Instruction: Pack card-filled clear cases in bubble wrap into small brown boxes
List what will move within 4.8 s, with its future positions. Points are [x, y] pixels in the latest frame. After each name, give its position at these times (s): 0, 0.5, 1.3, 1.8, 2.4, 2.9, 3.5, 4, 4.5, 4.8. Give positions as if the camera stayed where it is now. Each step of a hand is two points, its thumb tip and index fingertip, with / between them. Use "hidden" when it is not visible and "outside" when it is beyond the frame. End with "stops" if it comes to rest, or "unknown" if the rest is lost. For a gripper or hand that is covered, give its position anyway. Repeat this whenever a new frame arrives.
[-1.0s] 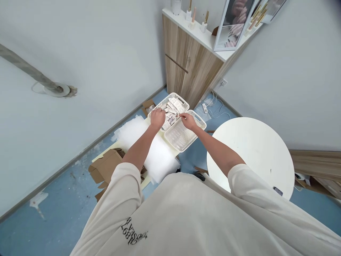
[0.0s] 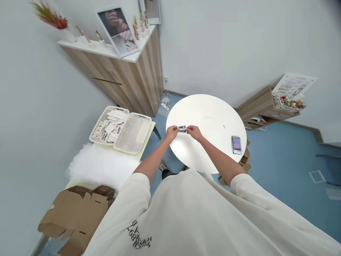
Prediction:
small white card with dark nail pattern: [182, 129] [200, 141] [204, 143] [204, 145] [202, 148] [201, 147] [201, 147] [201, 146] [201, 144] [202, 143]
left hand: [179, 129]/[179, 129] [199, 142]/[197, 139] [204, 142]/[206, 140] [202, 145]/[202, 142] [198, 149]/[198, 145] [197, 147]/[198, 144] [199, 140]/[200, 136] [201, 140]/[199, 133] [200, 141]/[201, 136] [199, 145]/[200, 140]
right hand: [187, 130]/[187, 130] [205, 143]/[205, 142] [210, 143]/[209, 138] [211, 148]/[210, 144] [209, 149]/[207, 146] [210, 148]/[208, 145] [208, 142]/[207, 139] [208, 139]/[208, 137] [210, 139]/[209, 137] [207, 146]/[207, 142]

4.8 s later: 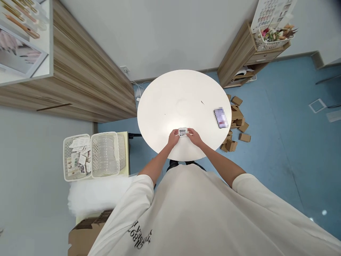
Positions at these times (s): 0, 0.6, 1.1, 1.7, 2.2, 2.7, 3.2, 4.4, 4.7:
small white card with dark nail pattern: [183, 132] [183, 132] [183, 132] [166, 133] [160, 132] stops
clear hinged plastic case: [183, 132] [182, 132] [182, 132] [166, 133] [160, 132] stops
bubble wrap sheet: hidden hidden hidden hidden hidden hidden [101, 211] [86, 220] [84, 221]
left hand: [179, 137]/[179, 130] [180, 147]/[184, 136] [181, 148]/[183, 137] [163, 148]/[166, 136] [157, 148]/[158, 135] [161, 157]/[159, 145] [165, 184]/[161, 172] [129, 208]/[128, 196] [125, 209]/[127, 200]
right hand: [188, 134]/[187, 129] [189, 144]/[185, 135] [187, 145]/[184, 135] [172, 145]/[168, 136] [166, 146]/[164, 136] [172, 153]/[169, 144] [172, 176]/[168, 169] [135, 201]/[134, 194] [132, 201]/[131, 195]

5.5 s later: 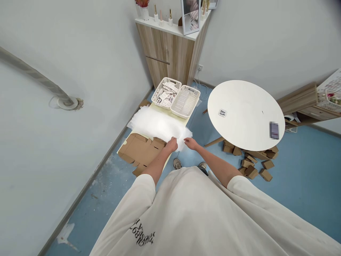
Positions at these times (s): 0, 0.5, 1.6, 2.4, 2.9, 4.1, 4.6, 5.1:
small white card with dark nail pattern: [222, 112] [222, 112] [222, 112] [222, 112] [222, 112] [223, 113] [238, 117] [243, 124]
clear hinged plastic case: [222, 112] [222, 112] [222, 112] [222, 112] [222, 112] [223, 113] [238, 117] [243, 124]
bubble wrap sheet: [162, 127] [162, 127] [183, 126] [237, 122] [232, 126] [222, 130] stops
left hand: [175, 143]/[177, 142] [174, 145]/[177, 139] [199, 142]/[205, 136] [242, 135]/[249, 129] [237, 134]/[241, 132] [221, 113]/[225, 111] [236, 119]/[240, 116] [241, 125]/[245, 123]
right hand: [185, 142]/[183, 140] [181, 140]/[178, 138] [205, 128]/[203, 122] [254, 131]/[254, 128] [257, 130]/[253, 130] [237, 130]/[238, 125] [247, 129]/[243, 127] [246, 136]/[244, 133]

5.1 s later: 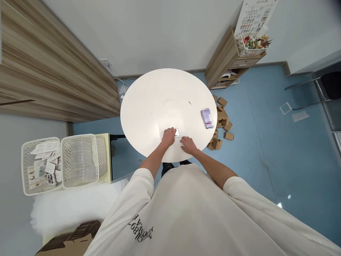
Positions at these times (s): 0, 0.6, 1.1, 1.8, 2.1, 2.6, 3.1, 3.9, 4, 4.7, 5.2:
clear hinged plastic case: [175, 133] [175, 132] [174, 133] [173, 132] [176, 132] [174, 137] [173, 140] [171, 133] stops
left hand: [173, 137]/[176, 132] [172, 137]/[175, 132] [169, 135]/[169, 131] [171, 142]/[176, 136] [171, 138]/[175, 133] [171, 142]/[173, 138] [171, 144]/[172, 142] [167, 135]/[168, 131] [167, 135]/[168, 131] [171, 138]/[175, 131] [170, 137]/[172, 129]
right hand: [183, 146]/[180, 142] [183, 145]/[181, 143] [182, 141]/[181, 142] [181, 130]/[180, 130] [181, 130]/[181, 128] [179, 141]/[175, 138] [176, 143]/[176, 143] [176, 130]/[174, 126] [179, 130]/[179, 126] [180, 135]/[182, 134] [177, 136]/[177, 132]

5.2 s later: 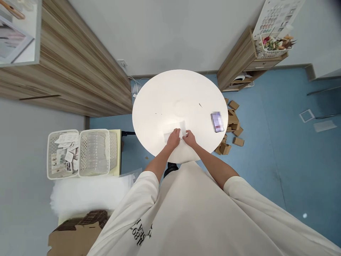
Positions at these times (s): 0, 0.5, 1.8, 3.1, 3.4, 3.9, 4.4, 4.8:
clear hinged plastic case: [180, 134] [174, 135] [178, 133] [177, 136] [174, 131] [175, 129] [162, 128] [152, 128]
bubble wrap sheet: [177, 132] [174, 134] [178, 130] [177, 133] [174, 131] [175, 129] [162, 128] [152, 128]
left hand: [178, 138]/[181, 130] [169, 138]/[169, 131] [177, 138]/[178, 135] [178, 141]/[178, 138] [174, 134]/[172, 130] [173, 143]/[174, 133] [160, 142]/[163, 131] [150, 142]/[152, 130]
right hand: [185, 138]/[185, 133] [180, 137]/[178, 134] [183, 140]/[180, 133] [181, 140]/[179, 138] [178, 131]/[177, 130] [179, 131]/[179, 128] [168, 132]/[165, 130] [159, 134]/[154, 129]

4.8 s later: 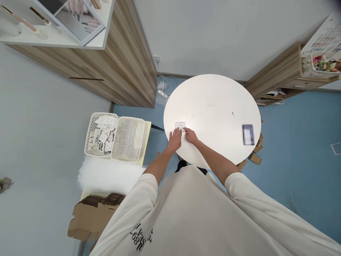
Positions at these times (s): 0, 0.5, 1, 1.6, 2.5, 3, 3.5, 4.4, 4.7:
flat brown cardboard box blank: [92, 220] [92, 220] [92, 220] [92, 220] [97, 217] [95, 221] [84, 232] [198, 176] [219, 169]
left hand: [179, 140]/[182, 129] [182, 143]/[185, 132] [184, 169]/[183, 158] [153, 207]/[146, 198] [114, 233]/[110, 229] [107, 244]/[109, 235] outside/[78, 253] [190, 193]/[195, 181] [207, 176]/[216, 166]
right hand: [188, 134]/[183, 128] [193, 141]/[191, 134] [195, 162]/[191, 157] [161, 192]/[157, 188] [118, 221]/[114, 217] [115, 225]/[112, 221] [89, 240]/[78, 238] [209, 181]/[201, 171] [229, 175]/[225, 164]

